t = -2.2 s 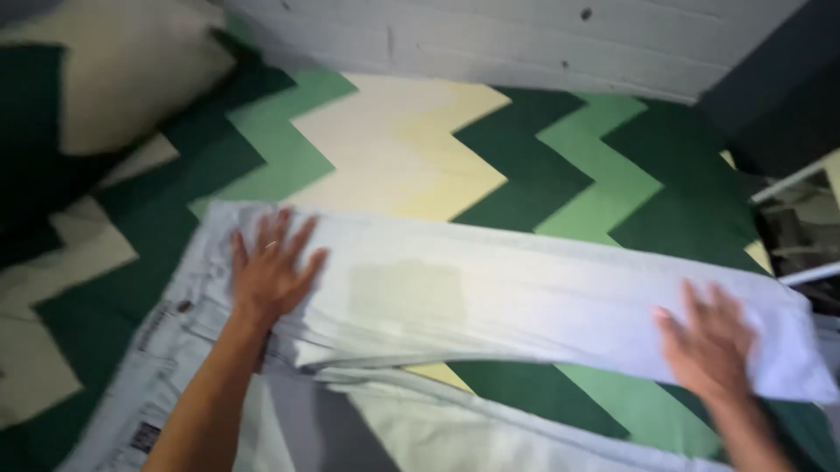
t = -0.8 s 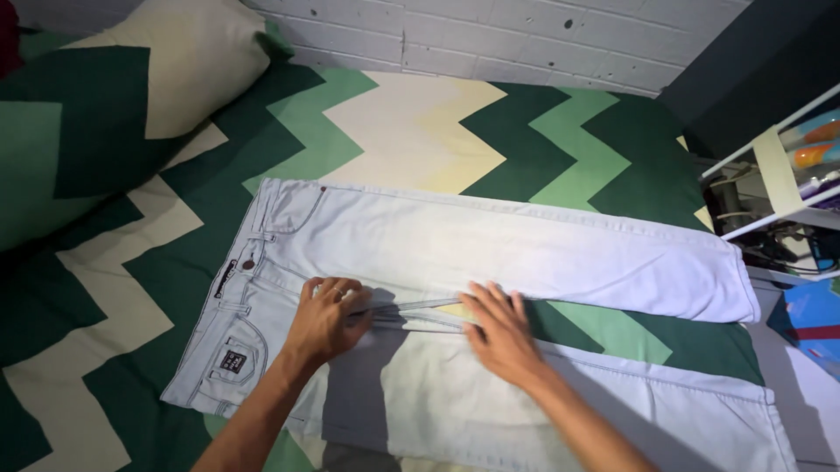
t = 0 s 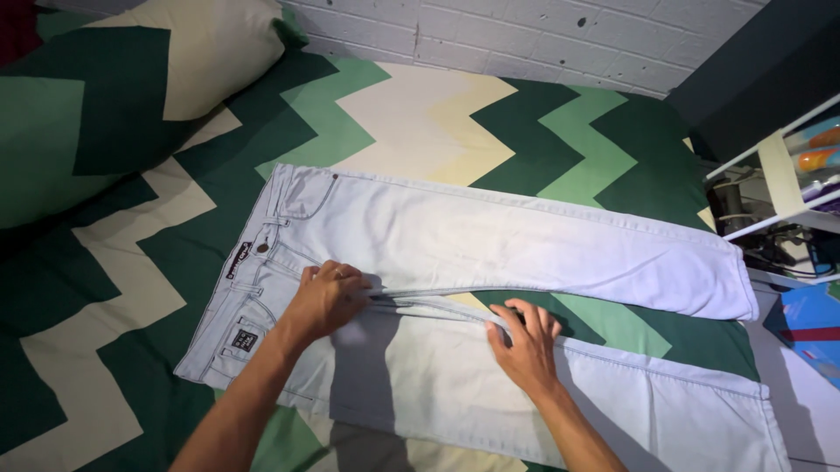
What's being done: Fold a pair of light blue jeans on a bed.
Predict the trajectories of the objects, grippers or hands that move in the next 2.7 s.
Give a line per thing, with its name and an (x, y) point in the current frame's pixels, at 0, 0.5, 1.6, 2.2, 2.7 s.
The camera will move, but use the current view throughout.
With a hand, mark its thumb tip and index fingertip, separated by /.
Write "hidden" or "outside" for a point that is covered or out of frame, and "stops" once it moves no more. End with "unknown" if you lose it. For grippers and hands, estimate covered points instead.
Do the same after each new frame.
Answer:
left hand: (362, 302)/(366, 287) (366, 301)/(379, 271) (509, 380)/(518, 338) (348, 330)/(352, 291) (293, 332)/(287, 289)
right hand: (488, 328)/(494, 309) (490, 350)/(498, 321) (680, 407)/(715, 387) (752, 414)/(796, 420) (687, 377)/(732, 364)

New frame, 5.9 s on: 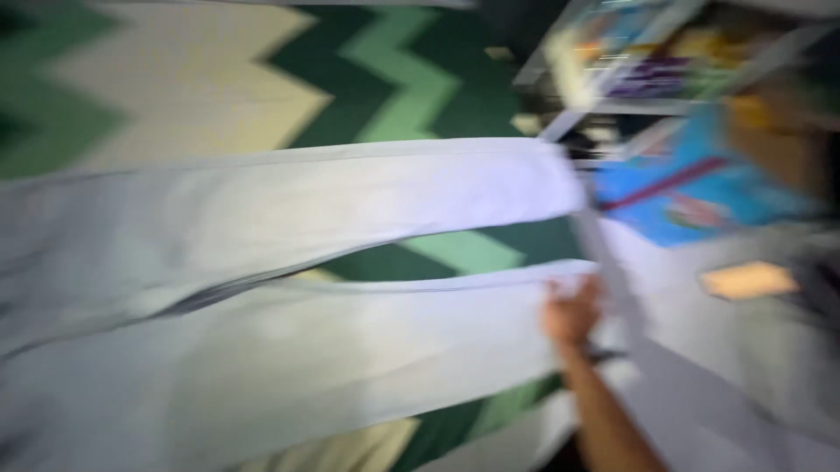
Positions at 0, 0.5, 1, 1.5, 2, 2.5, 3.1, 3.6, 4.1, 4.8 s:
light blue jeans: (249, 295) (249, 295) (268, 302) (285, 237) (296, 191) (301, 206) stops
left hand: (25, 411)/outside outside outside outside outside outside (99, 198)/(47, 169) (239, 196)/(230, 154) (136, 207)/(110, 167) (60, 320)/(10, 283)
right hand: (553, 280)/(593, 272) (594, 341)/(592, 306) (619, 325)/(615, 314) (629, 206)/(633, 214) (563, 144)/(582, 146) (547, 153)/(563, 159) (457, 162)/(456, 132) (363, 193)/(373, 148) (491, 172)/(512, 141) (490, 223)/(519, 201)

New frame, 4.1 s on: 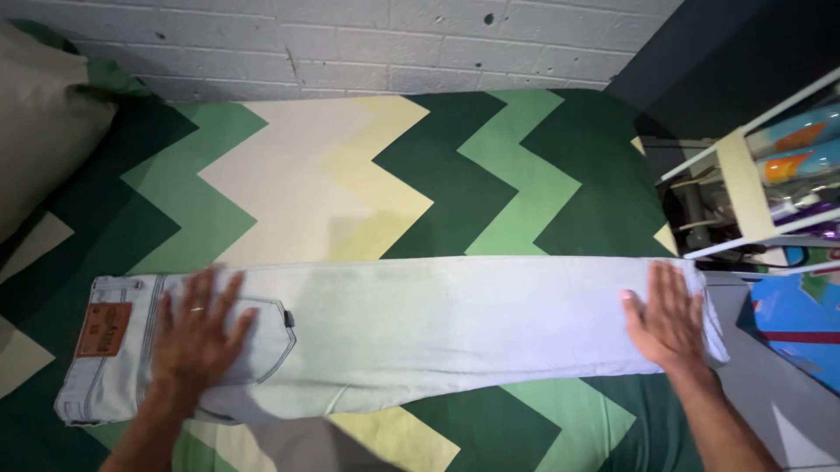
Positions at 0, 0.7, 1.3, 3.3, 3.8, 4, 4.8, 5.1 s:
light blue jeans: (400, 330) (400, 330) (400, 330) (400, 330) (400, 330) (401, 333) (411, 417) (418, 428)
left hand: (253, 314)/(237, 272) (178, 424)/(146, 385) (176, 423)/(162, 392) (324, 406)/(294, 410) (293, 384)/(300, 401) (298, 386)/(302, 398) (176, 441)/(192, 437) (180, 441)/(194, 427)
right hand: (623, 297)/(656, 262) (615, 362)/(656, 336) (629, 366)/(677, 344) unknown

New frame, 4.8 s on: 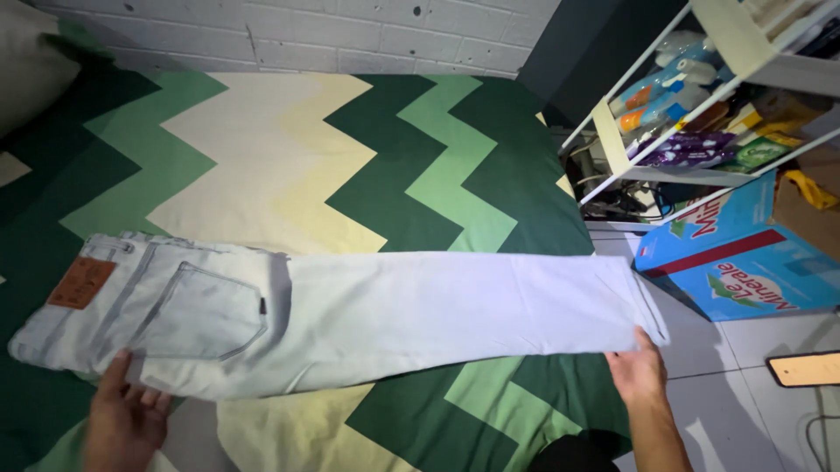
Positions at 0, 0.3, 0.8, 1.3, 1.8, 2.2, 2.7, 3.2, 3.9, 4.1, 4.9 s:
light blue jeans: (354, 316) (360, 321) (307, 332) (283, 329) (287, 333) (280, 334) (280, 329) (297, 332) (321, 331) stops
left hand: (130, 354)/(146, 357) (133, 359)/(146, 353) (119, 377)/(142, 353) (113, 361)/(133, 347) (95, 373)/(115, 343) (84, 353)/(113, 335) (148, 330)/(178, 316) (103, 372)/(121, 347) (142, 373)/(157, 359) (149, 371)/(160, 353) (145, 380)/(157, 360)
right hand: (634, 327)/(618, 317) (662, 346)/(645, 324) (494, 333)/(493, 302) (457, 347)/(466, 306) (524, 330)/(546, 305) (526, 328)/(544, 303) (525, 327)/(543, 302) (533, 318)/(543, 307) (520, 279)/(540, 254) (445, 288)/(468, 253) (513, 299)/(543, 275)

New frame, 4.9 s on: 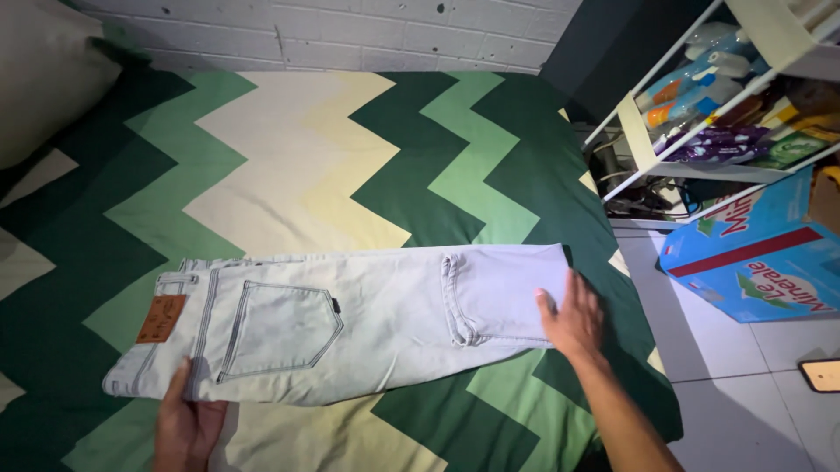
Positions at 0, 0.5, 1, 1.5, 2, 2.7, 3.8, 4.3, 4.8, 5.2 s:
light blue jeans: (348, 324) (413, 314) (359, 323) (363, 322) (365, 326) (367, 326) (427, 335) (393, 346) (389, 344) (375, 352)
left hand: (185, 363)/(195, 345) (192, 364)/(215, 349) (212, 365)/(219, 342) (216, 366)/(220, 344) (217, 365)/(216, 343) (215, 368)/(213, 345) (313, 376)/(322, 359) (317, 352)/(303, 354) (355, 358)/(336, 363) (318, 361)/(295, 343)
right hand: (537, 294)/(567, 270) (606, 258)/(629, 239) (386, 303)/(408, 263) (429, 350)/(415, 315) (395, 302)/(406, 261) (377, 313)/(397, 269) (512, 308)/(532, 280) (344, 415)/(339, 390) (451, 343)/(454, 315) (364, 354)/(374, 305)

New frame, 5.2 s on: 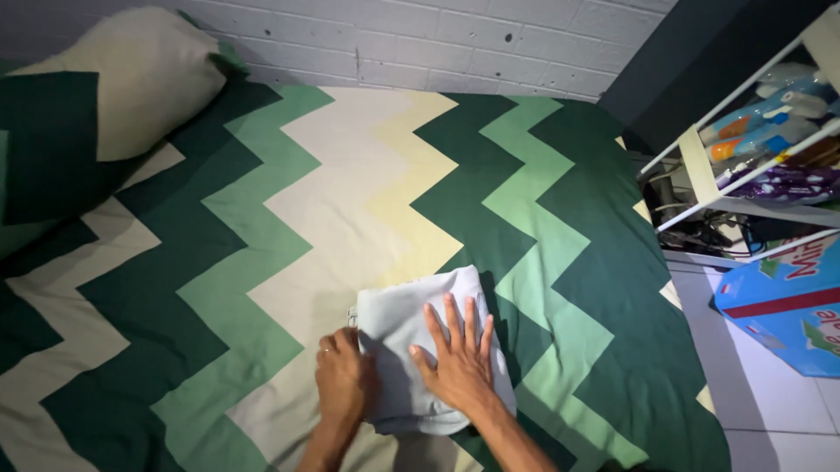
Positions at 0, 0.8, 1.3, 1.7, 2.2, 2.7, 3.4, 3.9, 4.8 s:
light blue jeans: (427, 349) (427, 352) (427, 352) (426, 355) (432, 332) (466, 261) (281, 223) (438, 215) (491, 236)
left hand: (373, 351)/(354, 332) (438, 379)/(420, 318) (428, 417)/(406, 330) (378, 372)/(356, 343) (381, 340)/(369, 313) (393, 272)/(401, 237) (164, 247)/(191, 207) (349, 200)/(366, 184) (426, 214)/(436, 214)
right hand: (417, 349)/(430, 305) (438, 335)/(468, 294) (466, 428)/(505, 351) (482, 344)/(487, 344) (492, 338)/(478, 315) (550, 272)/(528, 234) (399, 196)/(378, 154) (531, 195)/(510, 161) (566, 226)/(547, 209)

